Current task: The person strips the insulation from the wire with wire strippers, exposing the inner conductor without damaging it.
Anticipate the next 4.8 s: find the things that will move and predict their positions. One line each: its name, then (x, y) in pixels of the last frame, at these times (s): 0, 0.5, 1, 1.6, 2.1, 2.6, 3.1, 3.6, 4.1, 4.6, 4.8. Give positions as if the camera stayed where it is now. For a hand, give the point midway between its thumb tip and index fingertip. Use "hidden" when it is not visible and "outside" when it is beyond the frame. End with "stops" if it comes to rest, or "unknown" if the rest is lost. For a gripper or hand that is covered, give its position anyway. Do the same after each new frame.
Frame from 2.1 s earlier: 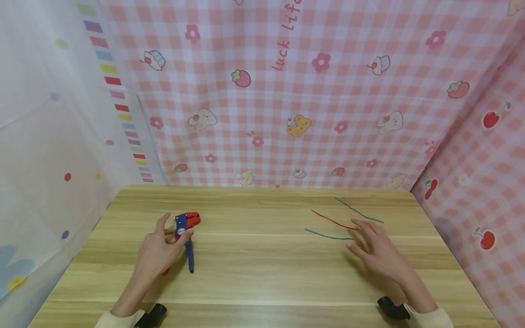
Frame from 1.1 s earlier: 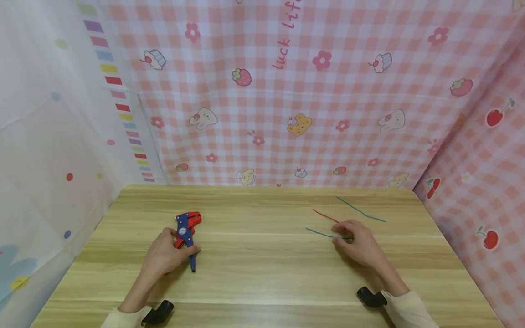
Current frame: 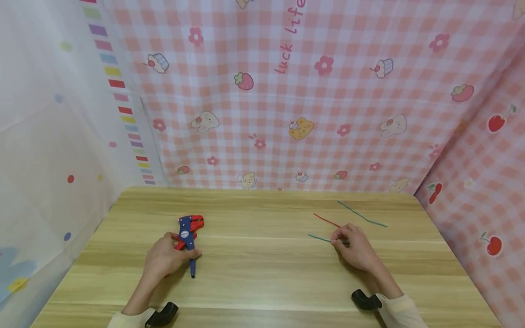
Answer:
red and blue wire stripper: (186, 240) (189, 239) (192, 241) (206, 241) (213, 241) (222, 241) (236, 246) (245, 249) (254, 249) (255, 251) (257, 252)
green wire: (331, 241) (332, 241) (331, 238) (328, 238) (326, 234) (319, 231) (315, 229) (310, 229) (308, 228) (303, 229) (301, 229)
left hand: (192, 241) (198, 247) (199, 252) (215, 250) (227, 245) (237, 242) (248, 248) (257, 251) (265, 250) (267, 254) (268, 255)
right hand: (328, 237) (329, 239) (326, 234) (322, 236) (320, 232) (312, 228) (308, 227) (303, 227) (301, 226) (298, 228) (297, 228)

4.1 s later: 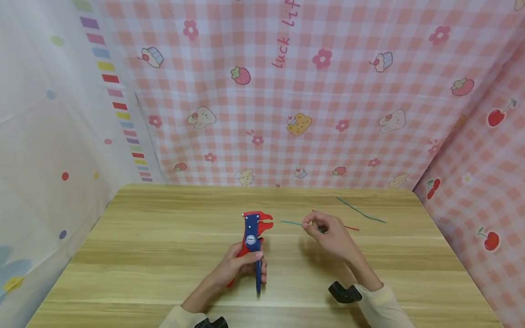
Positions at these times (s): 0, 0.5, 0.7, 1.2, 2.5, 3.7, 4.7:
green wire: (306, 225) (301, 226) (299, 226) (297, 229) (297, 230) (296, 230) (306, 227)
left hand: (263, 247) (265, 251) (266, 252) (267, 254) (269, 255) (262, 255) (260, 249)

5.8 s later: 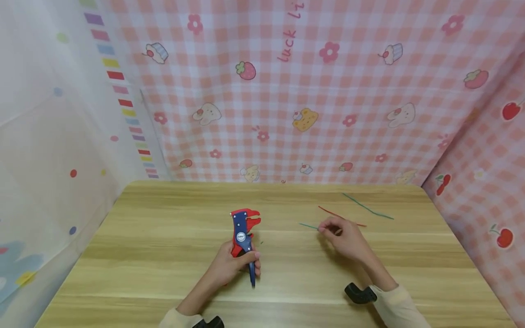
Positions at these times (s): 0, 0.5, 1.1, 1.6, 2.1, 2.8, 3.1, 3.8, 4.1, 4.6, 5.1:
green wire: (322, 229) (326, 236) stops
red wire: (341, 218) (341, 218) (341, 218) (341, 218) (340, 217) (337, 219) (337, 219) (337, 217) (336, 216) (334, 217) (329, 220)
right hand: (316, 227) (321, 231) (325, 228) (331, 218) (333, 211) (330, 215) (331, 215) (329, 213) (330, 212) (328, 214) (322, 217)

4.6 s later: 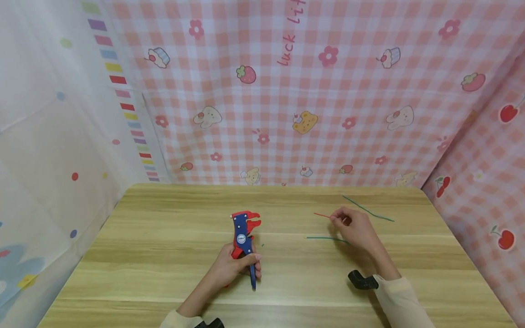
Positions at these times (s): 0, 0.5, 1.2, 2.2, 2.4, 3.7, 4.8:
red and blue wire stripper: (243, 244) (243, 245) (244, 245) (256, 244) (258, 246) (262, 251) (262, 252)
red wire: (335, 219) (329, 221) (323, 220) (314, 222) (313, 222) (303, 227) (303, 229)
left hand: (258, 250) (258, 250) (260, 249) (270, 251) (272, 251) (276, 258) (274, 260)
right hand: (328, 216) (322, 219) (315, 217) (307, 221) (305, 222) (298, 227) (297, 228)

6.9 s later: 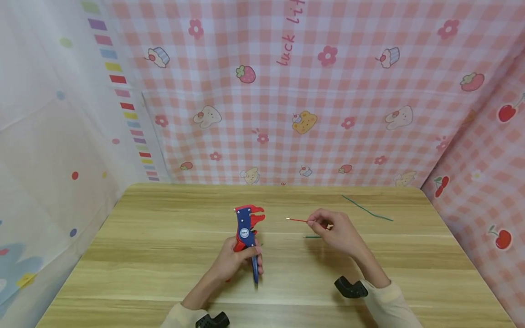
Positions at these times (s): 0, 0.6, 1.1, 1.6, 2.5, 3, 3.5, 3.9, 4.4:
red and blue wire stripper: (245, 239) (240, 236) stops
red wire: (311, 222) (318, 222) (322, 222) (326, 223) (329, 228) stops
left hand: (260, 243) (255, 240) (249, 238) stops
right hand: (304, 222) (310, 220) (315, 220) (320, 221) (327, 219) (336, 213) (346, 206) (351, 202) (351, 203)

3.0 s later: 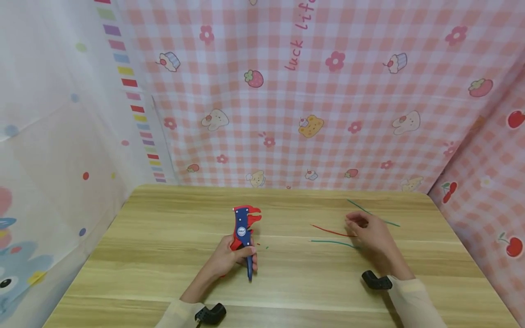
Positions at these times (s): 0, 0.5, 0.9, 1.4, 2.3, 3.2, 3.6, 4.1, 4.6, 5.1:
green wire: (372, 215) (372, 215) (372, 215) (368, 212) (362, 217) (356, 219) (351, 220) (344, 221) (338, 222) (334, 223)
right hand: (341, 217) (352, 210) (357, 206) (357, 208) (354, 215) (348, 216) (342, 217) (336, 218) (330, 219) (326, 220)

